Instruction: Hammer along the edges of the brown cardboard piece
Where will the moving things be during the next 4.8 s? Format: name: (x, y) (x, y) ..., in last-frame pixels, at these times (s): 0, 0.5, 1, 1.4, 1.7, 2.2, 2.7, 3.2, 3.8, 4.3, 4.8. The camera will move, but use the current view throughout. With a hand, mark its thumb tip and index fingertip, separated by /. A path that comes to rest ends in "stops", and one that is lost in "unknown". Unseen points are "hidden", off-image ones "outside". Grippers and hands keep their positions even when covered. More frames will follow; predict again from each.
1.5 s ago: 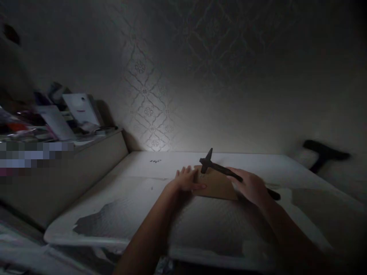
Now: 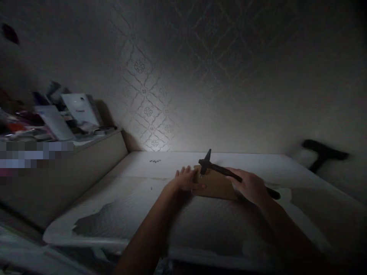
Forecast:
dark hammer: (230, 173) (230, 174) (230, 174) (230, 173) (230, 173) (230, 173) (229, 174) (233, 170) (258, 177) (255, 178) (258, 182)
right hand: (229, 176)/(224, 169) (229, 177)/(224, 169) (229, 176)/(223, 168) (229, 176)/(224, 168) (229, 176)/(223, 168) (229, 176)/(223, 168) (229, 176)/(223, 168) (232, 173)/(229, 166) (253, 174)/(254, 173) (242, 171)/(242, 167) (220, 180)/(216, 174)

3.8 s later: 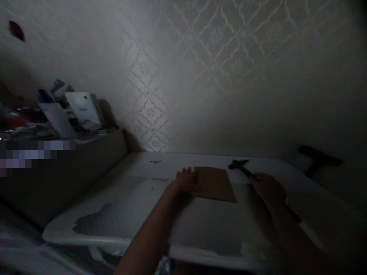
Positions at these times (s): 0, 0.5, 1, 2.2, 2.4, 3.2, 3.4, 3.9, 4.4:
small metal nail: hidden hidden hidden hidden (198, 159) (207, 176) stops
right hand: (251, 177)/(253, 177) (241, 173)/(241, 170) (219, 182)/(216, 176) stops

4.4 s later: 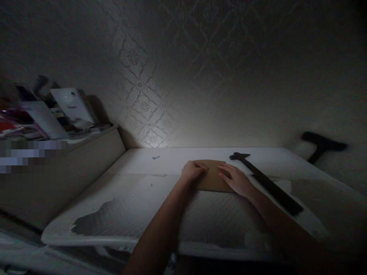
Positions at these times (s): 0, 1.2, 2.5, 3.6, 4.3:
dark hammer: (258, 176) (259, 174) (235, 166) (235, 169) (237, 166)
left hand: (207, 169)/(205, 171) (205, 171)/(206, 171) (205, 188)/(194, 164) stops
right hand: (220, 173)/(216, 168) (249, 168)/(246, 162) (235, 169)/(226, 162) stops

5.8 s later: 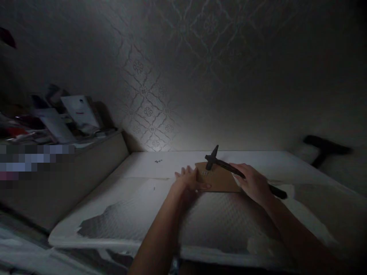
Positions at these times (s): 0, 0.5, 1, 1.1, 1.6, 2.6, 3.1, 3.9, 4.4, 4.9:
dark hammer: (237, 172) (237, 172) (237, 172) (239, 170) (237, 166) (232, 165) (231, 169) stops
brown cardboard piece: (216, 177) (216, 177) (216, 177) (216, 177) (216, 176) (216, 174) (210, 169) (210, 167) (210, 167) hidden
left hand: (211, 189)/(197, 168) (211, 189)/(198, 168) (211, 189)/(198, 169) (211, 190)/(198, 168) (234, 174)/(234, 174) (224, 189)/(227, 185) (213, 185)/(220, 176) (212, 183)/(219, 172) (212, 182)/(219, 172) unknown

